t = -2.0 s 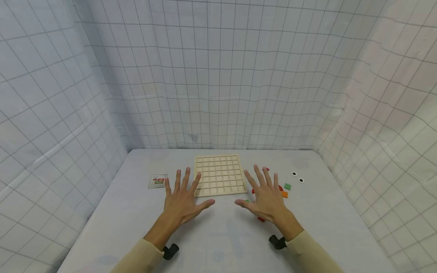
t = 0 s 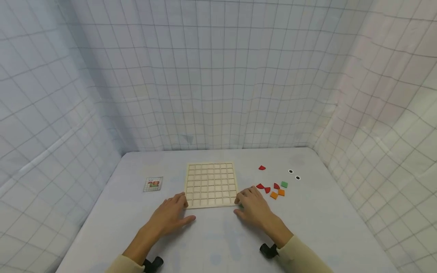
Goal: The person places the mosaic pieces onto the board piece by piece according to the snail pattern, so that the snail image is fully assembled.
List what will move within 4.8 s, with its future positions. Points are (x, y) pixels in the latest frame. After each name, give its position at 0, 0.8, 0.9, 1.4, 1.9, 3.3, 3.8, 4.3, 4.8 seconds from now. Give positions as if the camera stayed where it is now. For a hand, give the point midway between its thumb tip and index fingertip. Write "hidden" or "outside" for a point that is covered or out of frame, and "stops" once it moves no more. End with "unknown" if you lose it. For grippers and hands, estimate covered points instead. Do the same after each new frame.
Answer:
wooden grid board: (212, 184) (221, 195) (223, 197) (226, 203) stops
white eye tile with black dot: (291, 171) (291, 171) (291, 171) (291, 171) (291, 171) (288, 172) (281, 167) (255, 170) (229, 179)
left hand: (184, 214) (191, 225) (192, 227) (195, 234) (196, 215) (196, 217) stops
right hand: (229, 208) (243, 219) (244, 221) (249, 226) (257, 195) (281, 172) (272, 168) (247, 171) (221, 181)

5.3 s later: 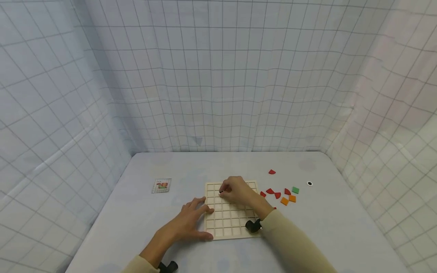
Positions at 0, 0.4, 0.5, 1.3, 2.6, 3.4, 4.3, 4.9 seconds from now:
white eye tile with black dot: (310, 184) (310, 184) (310, 184) (310, 184) hidden (309, 183) (304, 186) (287, 181)
right hand: (214, 193) (213, 193) (213, 193) (210, 193) (275, 181) (299, 185) (295, 186) (279, 183)

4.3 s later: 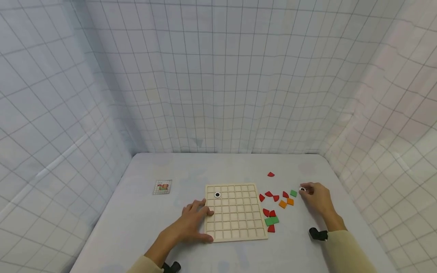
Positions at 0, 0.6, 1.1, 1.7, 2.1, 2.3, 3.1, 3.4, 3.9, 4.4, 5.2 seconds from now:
white eye tile with black dot: (302, 190) (287, 185) (266, 185) (241, 192) (231, 195) (228, 195) stops
right hand: (293, 189) (278, 186) (257, 186) (232, 193) (223, 197) (220, 197) (219, 195) (218, 195) (216, 194) (217, 195) (239, 192)

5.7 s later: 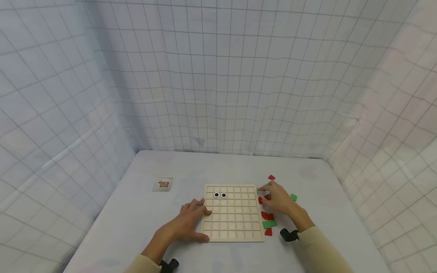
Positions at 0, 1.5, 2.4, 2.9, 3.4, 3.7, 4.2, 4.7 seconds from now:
red quarter-circle tile: (260, 200) (262, 200) (262, 199) (255, 196) (239, 196) (226, 197) (218, 200) (217, 202)
right hand: (253, 196) (256, 201) (256, 199) (248, 194) (232, 194) (221, 196) (211, 198) (210, 199)

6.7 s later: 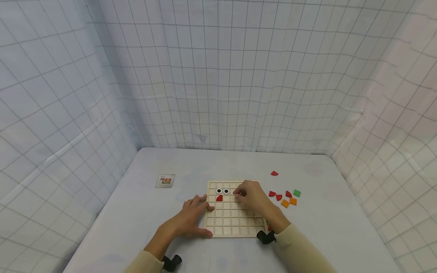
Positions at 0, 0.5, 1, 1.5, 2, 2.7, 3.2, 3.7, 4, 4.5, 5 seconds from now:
red quarter-circle tile: (272, 194) (272, 194) (272, 194) (271, 194) (269, 192) (259, 187) (243, 190) (228, 195) (226, 197) stops
right hand: (228, 196) (251, 193) (262, 196) (261, 196) (260, 193) (250, 187) (235, 188) (221, 194) stops

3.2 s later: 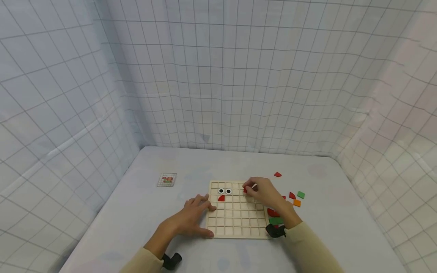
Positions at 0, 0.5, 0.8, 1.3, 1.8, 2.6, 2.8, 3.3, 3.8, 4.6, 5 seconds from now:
red quarter-circle tile: (246, 190) (230, 195) (228, 197) stops
right hand: (238, 188) (223, 194) (221, 194) (221, 196) (221, 196) (222, 199) (225, 201) (247, 201) (287, 193) (291, 196) (288, 194)

